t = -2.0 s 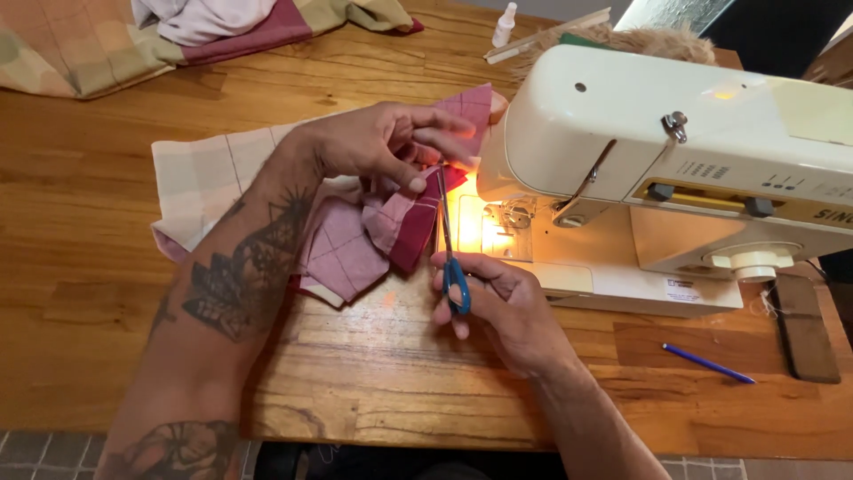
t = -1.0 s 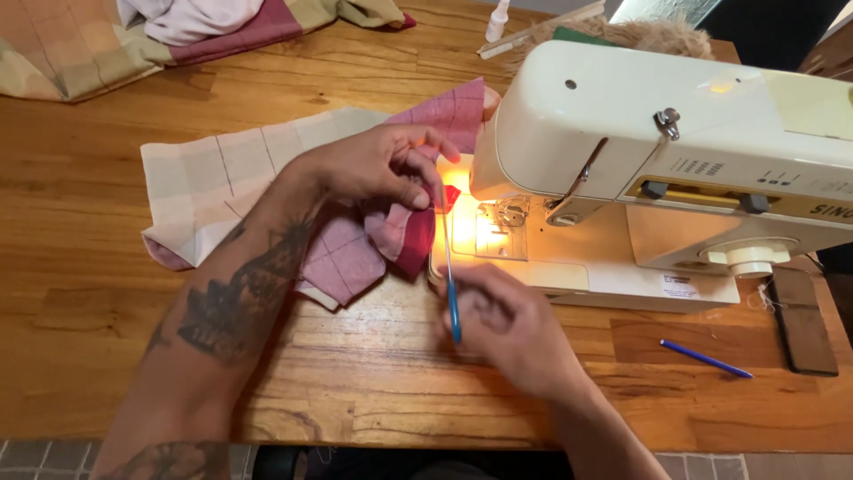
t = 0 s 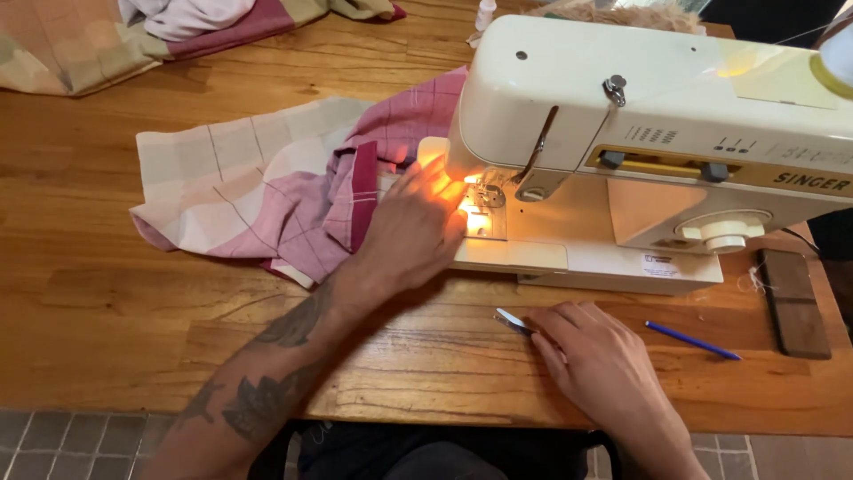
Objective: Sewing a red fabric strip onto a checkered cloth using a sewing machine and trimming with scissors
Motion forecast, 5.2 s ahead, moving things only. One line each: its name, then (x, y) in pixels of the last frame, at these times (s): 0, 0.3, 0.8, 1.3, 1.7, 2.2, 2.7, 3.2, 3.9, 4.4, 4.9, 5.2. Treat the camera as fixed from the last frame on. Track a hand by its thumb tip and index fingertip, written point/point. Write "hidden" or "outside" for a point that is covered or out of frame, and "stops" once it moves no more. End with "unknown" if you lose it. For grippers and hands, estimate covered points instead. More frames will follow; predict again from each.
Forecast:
blue-handled scissors: (522, 325) (528, 325) (562, 350) stops
pink and cream checkered cloth with red strip: (293, 187) (293, 187) (293, 187) (293, 187) (293, 187) (273, 185) (251, 237) (270, 346) (345, 425) (393, 399) (382, 340) (377, 322)
left hand: (458, 218)/(473, 183) (468, 234)/(469, 202) (449, 200)/(446, 174) (486, 199)/(471, 154) (481, 197)/(470, 161) (404, 154)/(342, 106) (248, 246)/(249, 257) (312, 452)/(335, 442) (401, 369)/(370, 367) (429, 360)/(467, 296) (394, 229)/(385, 232) (398, 199)/(390, 200)
right hand: (536, 337)/(528, 316) (538, 330)/(536, 316) (514, 227)/(530, 233) (510, 229)/(532, 231) (489, 217)/(515, 231) (497, 204)/(557, 222) (540, 234)/(525, 237) (429, 336)/(447, 353) (487, 426)/(524, 403) (517, 321)/(523, 322) (516, 237)/(531, 218) (526, 218)/(530, 217)

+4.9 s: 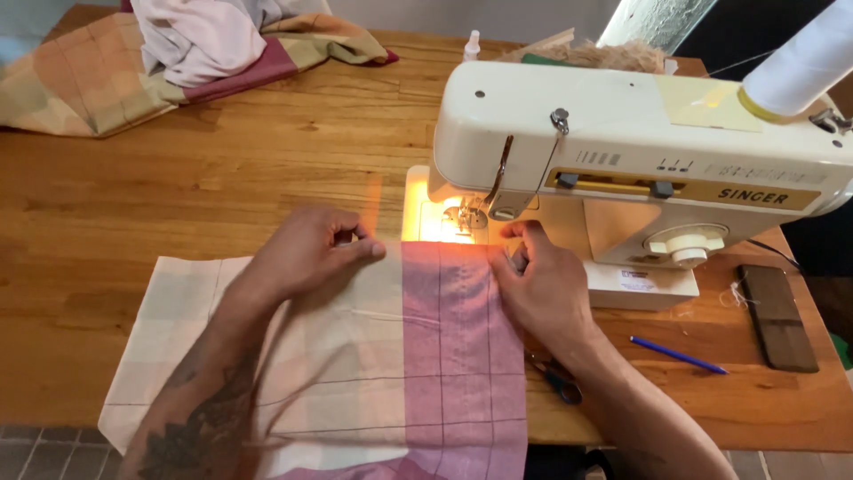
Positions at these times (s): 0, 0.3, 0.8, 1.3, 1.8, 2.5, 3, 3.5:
pink and cream checkered cloth with red strip: (367, 353) (363, 336) (316, 308) (350, 309) (348, 297) (351, 297) (351, 311) (349, 313)
left hand: (377, 249)/(370, 251) (383, 221)/(376, 223) (429, 249)/(423, 225) (500, 319)/(481, 244) stops
right hand: (493, 254)/(507, 237) (502, 236)/(505, 236) (491, 244)/(498, 241) (527, 253)/(536, 252) (526, 238)/(535, 240) (515, 236)/(526, 247) (526, 235)/(531, 243) (548, 173)/(597, 190)

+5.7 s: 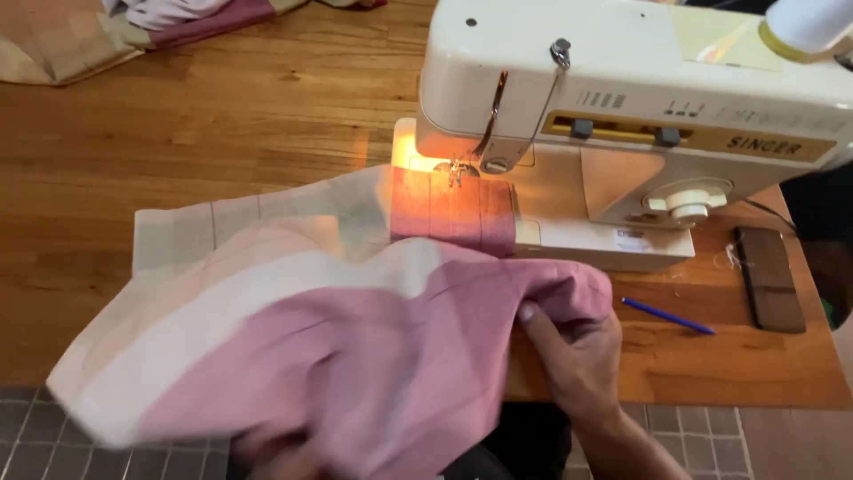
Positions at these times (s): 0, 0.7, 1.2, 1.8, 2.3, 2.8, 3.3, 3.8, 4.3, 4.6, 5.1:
pink and cream checkered cloth with red strip: (346, 313) (354, 292) (358, 261) (320, 240) (325, 239) (321, 240) (322, 242) (323, 237) (324, 237) (319, 241) (310, 261)
right hand: (526, 316)/(533, 315) (466, 407)/(477, 361) (541, 401)/(535, 366) (471, 248)/(484, 216) (470, 246)/(482, 213) (469, 243)/(482, 210) (471, 241)/(488, 208) (468, 249)/(479, 209) (469, 261)/(479, 218) (469, 263)/(481, 216) (456, 270)/(475, 228)

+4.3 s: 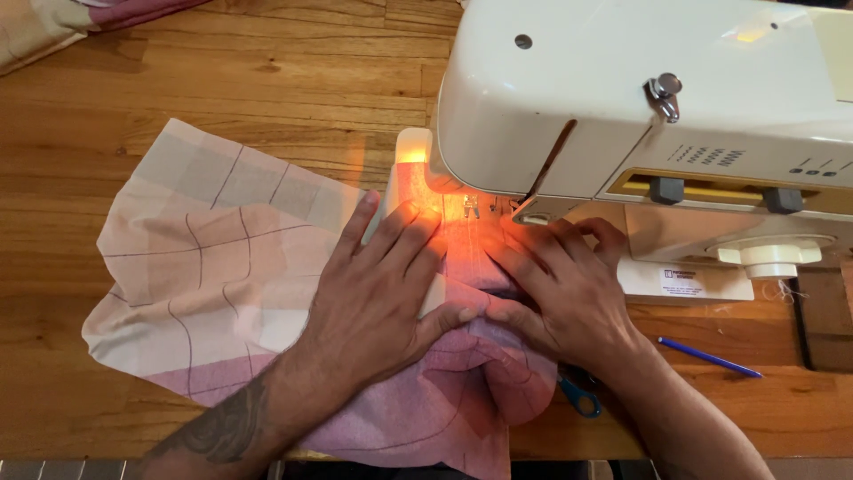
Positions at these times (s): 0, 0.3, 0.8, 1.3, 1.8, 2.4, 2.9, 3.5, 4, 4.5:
pink and cream checkered cloth with red strip: (304, 293) (298, 297) (289, 316) (282, 307) (272, 292) (323, 334) (340, 322) (346, 324) (341, 319) (358, 320)
left hand: (480, 310)/(431, 261) (479, 315)/(430, 254) (428, 288)/(426, 234) (427, 268)/(422, 222) (433, 243)/(424, 197) (433, 237)/(418, 180) (446, 236)/(415, 173) (452, 228)/(435, 194) (454, 239)/(385, 257) (453, 216)/(428, 154)
right hand: (486, 310)/(497, 251) (486, 312)/(500, 248) (471, 324)/(494, 269) (449, 352)/(471, 284) (455, 326)/(466, 309) (439, 343)/(432, 336) (442, 331)/(429, 313) (426, 333)/(438, 283) (432, 331)/(448, 280) (431, 351)/(451, 283)

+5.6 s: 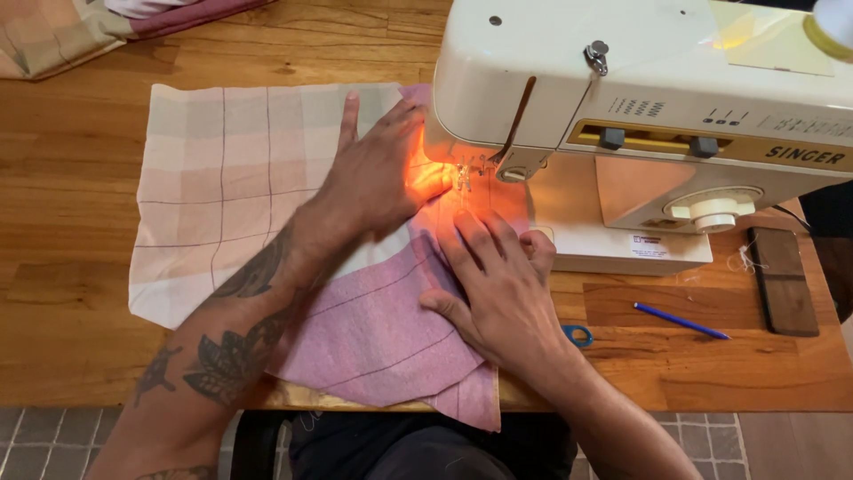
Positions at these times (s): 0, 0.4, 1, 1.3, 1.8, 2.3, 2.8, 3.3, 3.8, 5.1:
pink and cream checkered cloth with red strip: (367, 260) (364, 260) (354, 245) (347, 238) (348, 231) (366, 229) (339, 220) (319, 206) (328, 200) (320, 201)
left hand: (450, 187)/(431, 117) (444, 193)/(442, 147) (431, 185)/(434, 132) (425, 173)/(419, 117) (402, 167)/(433, 120) (352, 200)/(329, 158) (145, 196)/(134, 199) (416, 227)/(418, 176) (459, 243)/(448, 191) (456, 213)/(443, 166)
right hand: (423, 299)/(442, 234) (421, 292)/(442, 227) (419, 296)/(440, 231) (419, 292)/(441, 228) (419, 283)/(439, 220) (418, 390)/(448, 327) (422, 412)/(399, 404) (476, 263)/(489, 225) (473, 261)/(479, 218) (477, 255)/(482, 204)

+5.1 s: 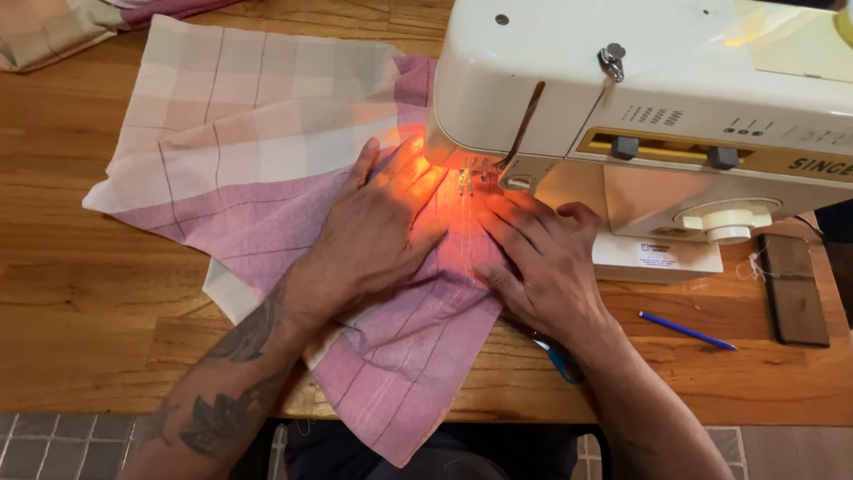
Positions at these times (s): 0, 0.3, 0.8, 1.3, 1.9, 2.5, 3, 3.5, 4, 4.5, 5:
pink and cream checkered cloth with red strip: (313, 207) (313, 209) (312, 204) (309, 205) (292, 169) (295, 195) (309, 200) (309, 204) (313, 199) stops
left hand: (455, 221)/(443, 170) (449, 226)/(438, 217) (434, 232)/(438, 191) (431, 223)/(439, 176) (412, 233)/(383, 191) (419, 262)/(394, 202) (453, 275)/(438, 229) (449, 263)/(437, 215) (441, 246)/(435, 204) (431, 230)/(438, 191) (437, 241)/(434, 205)
right hand: (476, 266)/(483, 213) (473, 267)/(486, 217) (477, 247)/(485, 208) (497, 235)/(490, 220) (465, 337)/(512, 364) (499, 363)/(539, 371) (473, 273)/(486, 239) (477, 259)/(489, 232) (477, 258)/(489, 223) (479, 253)/(485, 230) (477, 252)/(493, 224)

